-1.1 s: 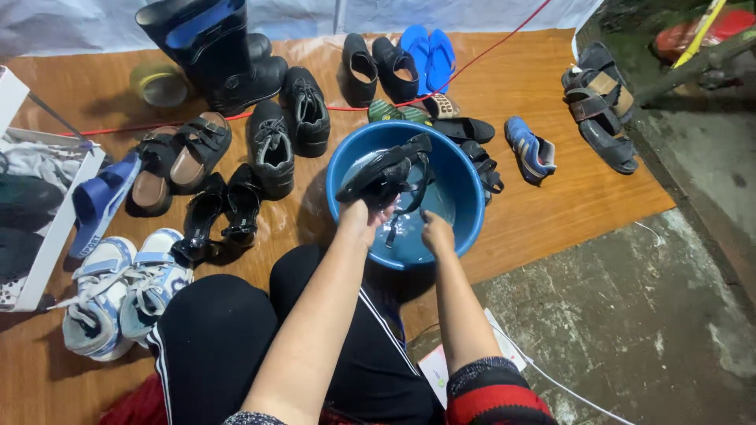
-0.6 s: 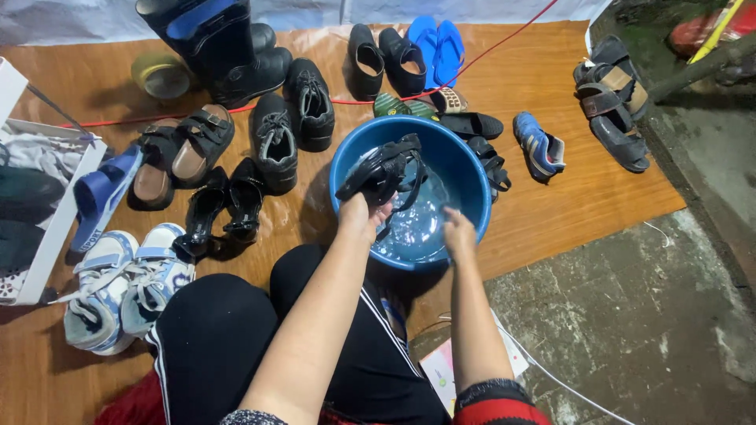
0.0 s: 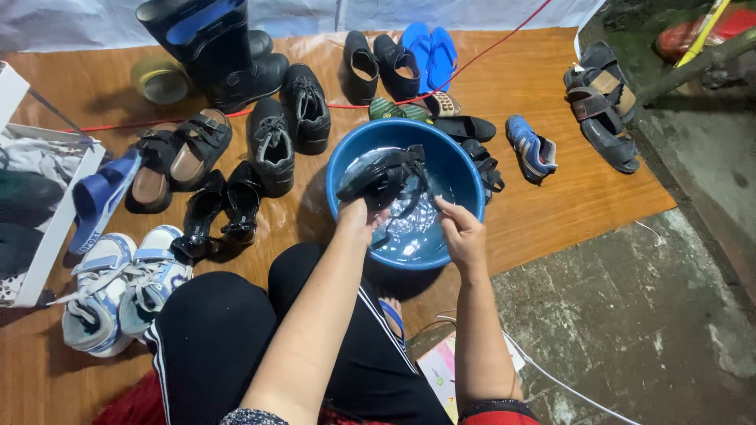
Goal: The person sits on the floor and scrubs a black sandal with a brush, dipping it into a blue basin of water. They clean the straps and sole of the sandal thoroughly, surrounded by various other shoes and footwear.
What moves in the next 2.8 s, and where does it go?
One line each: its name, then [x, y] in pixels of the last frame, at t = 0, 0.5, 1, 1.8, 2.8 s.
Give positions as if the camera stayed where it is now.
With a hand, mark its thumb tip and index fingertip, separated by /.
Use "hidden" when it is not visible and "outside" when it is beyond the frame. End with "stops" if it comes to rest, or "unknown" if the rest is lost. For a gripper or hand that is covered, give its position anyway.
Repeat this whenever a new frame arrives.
small dark brush: [431, 194] [427, 200] [431, 196] [428, 196] [450, 169]
left hand: [370, 198]/[373, 192] [369, 193]/[376, 189] [365, 192]/[373, 191] [365, 192]/[374, 188] [385, 187]/[394, 189]
right hand: [445, 218]/[437, 200] [443, 222]/[434, 205] [443, 217]/[437, 201] [440, 218]/[433, 201] [458, 203]/[457, 188]

